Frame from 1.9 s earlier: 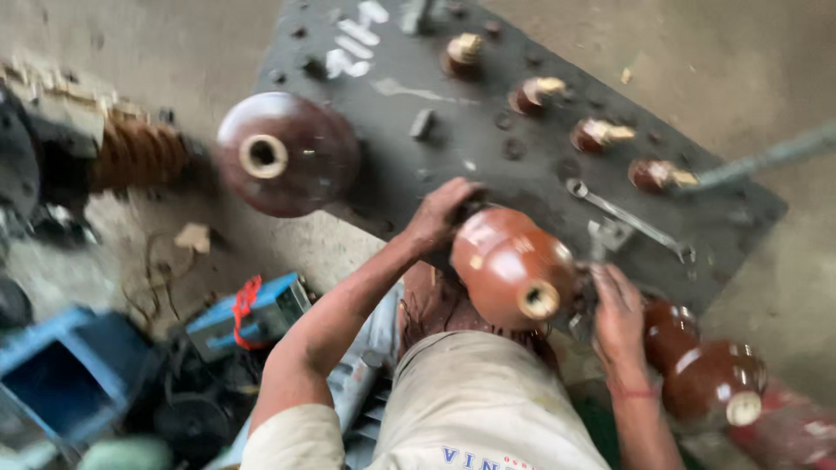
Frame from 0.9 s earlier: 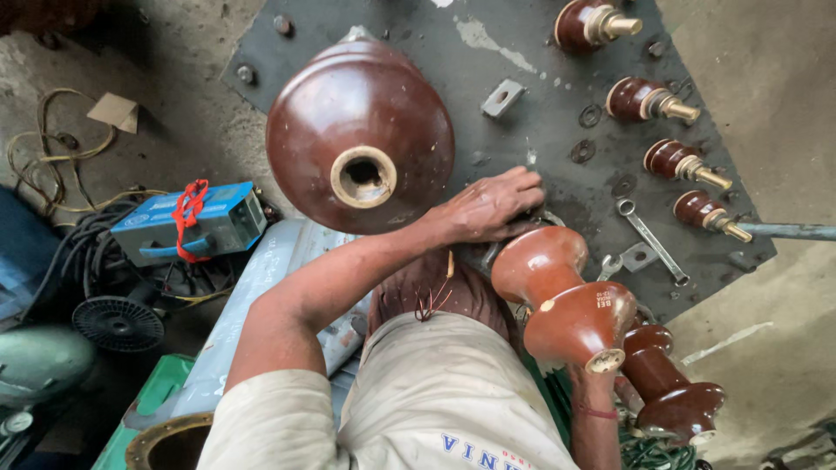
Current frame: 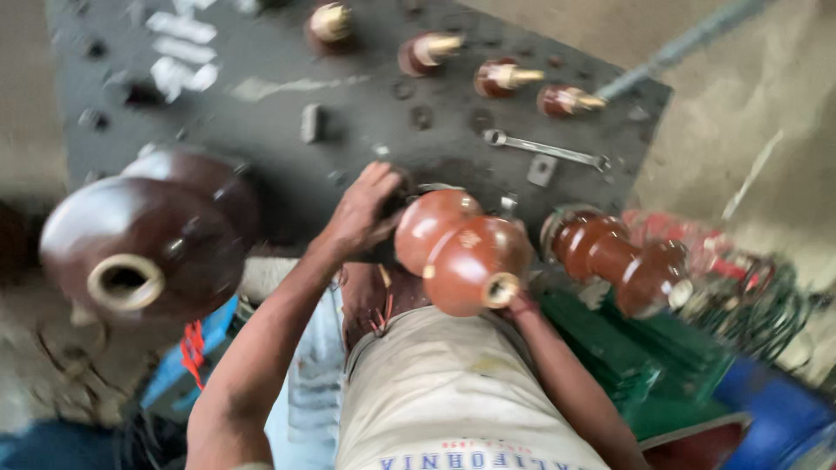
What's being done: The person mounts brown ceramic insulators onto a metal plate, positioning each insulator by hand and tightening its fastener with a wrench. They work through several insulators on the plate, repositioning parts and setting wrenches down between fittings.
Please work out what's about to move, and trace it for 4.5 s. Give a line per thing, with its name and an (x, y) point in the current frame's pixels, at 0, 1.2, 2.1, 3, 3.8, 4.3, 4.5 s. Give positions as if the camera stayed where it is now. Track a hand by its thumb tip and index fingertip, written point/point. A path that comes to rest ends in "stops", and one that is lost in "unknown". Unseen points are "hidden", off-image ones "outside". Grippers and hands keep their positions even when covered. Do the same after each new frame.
short open-ended wrench: (509, 211) (480, 185) (510, 193) stops
left hand: (406, 213)/(410, 189) (377, 213)/(384, 198) (361, 217)/(382, 200) (410, 157)/(425, 144) (336, 192)/(343, 189) (331, 193)/(340, 196) (329, 195)/(337, 194)
right hand: (503, 236)/(497, 234) (460, 191)/(476, 176) (444, 222)/(435, 200) (448, 218)/(435, 191) (439, 217)/(431, 194) (436, 214)/(434, 185) (440, 217)/(428, 186)

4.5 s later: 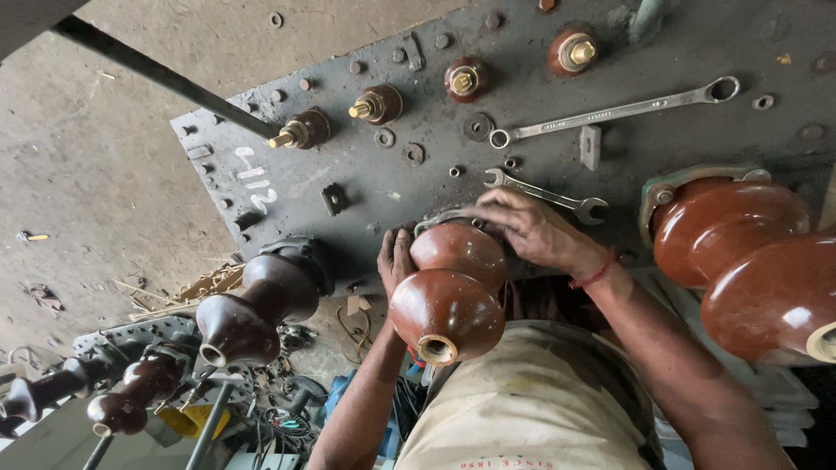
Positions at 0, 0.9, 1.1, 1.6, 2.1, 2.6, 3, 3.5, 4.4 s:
curved metal clamp strip: (445, 215) (463, 211) (449, 214) (454, 212) (458, 211) hidden hidden hidden (380, 280)
left hand: (400, 234)/(413, 228) (456, 221)/(457, 212) (422, 204)/(423, 198) (432, 206)/(431, 212) (438, 202)/(440, 206) (450, 205)/(451, 200) (458, 200)/(453, 198) (434, 195)/(434, 190) (432, 271)/(438, 236)
right hand: (500, 230)/(465, 209) (504, 228)/(471, 212) (496, 225)/(475, 205) (492, 232)/(467, 213) (496, 226)/(470, 214) (505, 197)/(499, 173) (493, 233)/(493, 219) (498, 236)/(495, 235) (459, 307)/(432, 236)

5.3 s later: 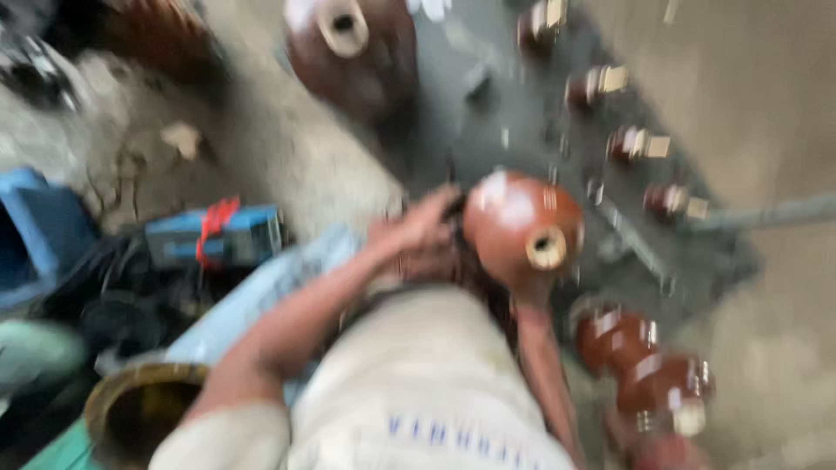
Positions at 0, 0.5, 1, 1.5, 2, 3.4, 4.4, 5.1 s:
reddish-brown ceramic insulator: (520, 230) (522, 242) (533, 242) (629, 285) (669, 397) (525, 66) (521, 52) (552, 105)
dark brown gasket ring: hidden hidden hidden hidden (561, 292) (542, 143) (582, 117) (596, 147)
left hand: (465, 223)/(472, 195) (464, 226)/(478, 203) (494, 195)/(479, 205) (580, 223)/(542, 221) (602, 339)/(590, 284) (490, 88)/(500, 126) (547, 154)/(546, 130) (556, 178)/(566, 158)
right hand: (500, 246)/(528, 201) (546, 250)/(570, 220) (573, 224)/(556, 208) (665, 270)/(678, 254) (691, 390)/(696, 391) (544, 31)/(547, 42) (636, 113)/(607, 94) (641, 97)/(605, 91)

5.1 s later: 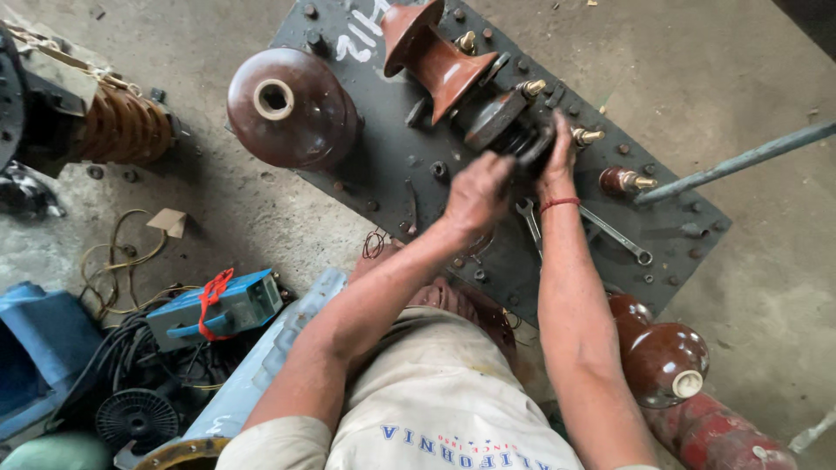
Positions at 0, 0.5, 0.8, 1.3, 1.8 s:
dark brown gasket ring: (536, 148) (558, 196) (443, 246) (205, 266) (244, 280)
left hand: (509, 183)/(511, 163) (512, 198)/(516, 189) (411, 246)/(413, 228) (208, 278)/(175, 278) (441, 167)/(436, 149)
right hand: (564, 95)/(532, 96) (649, 191)/(613, 185) (572, 251)/(564, 244) (467, 279)/(480, 259) (507, 282)/(515, 266)

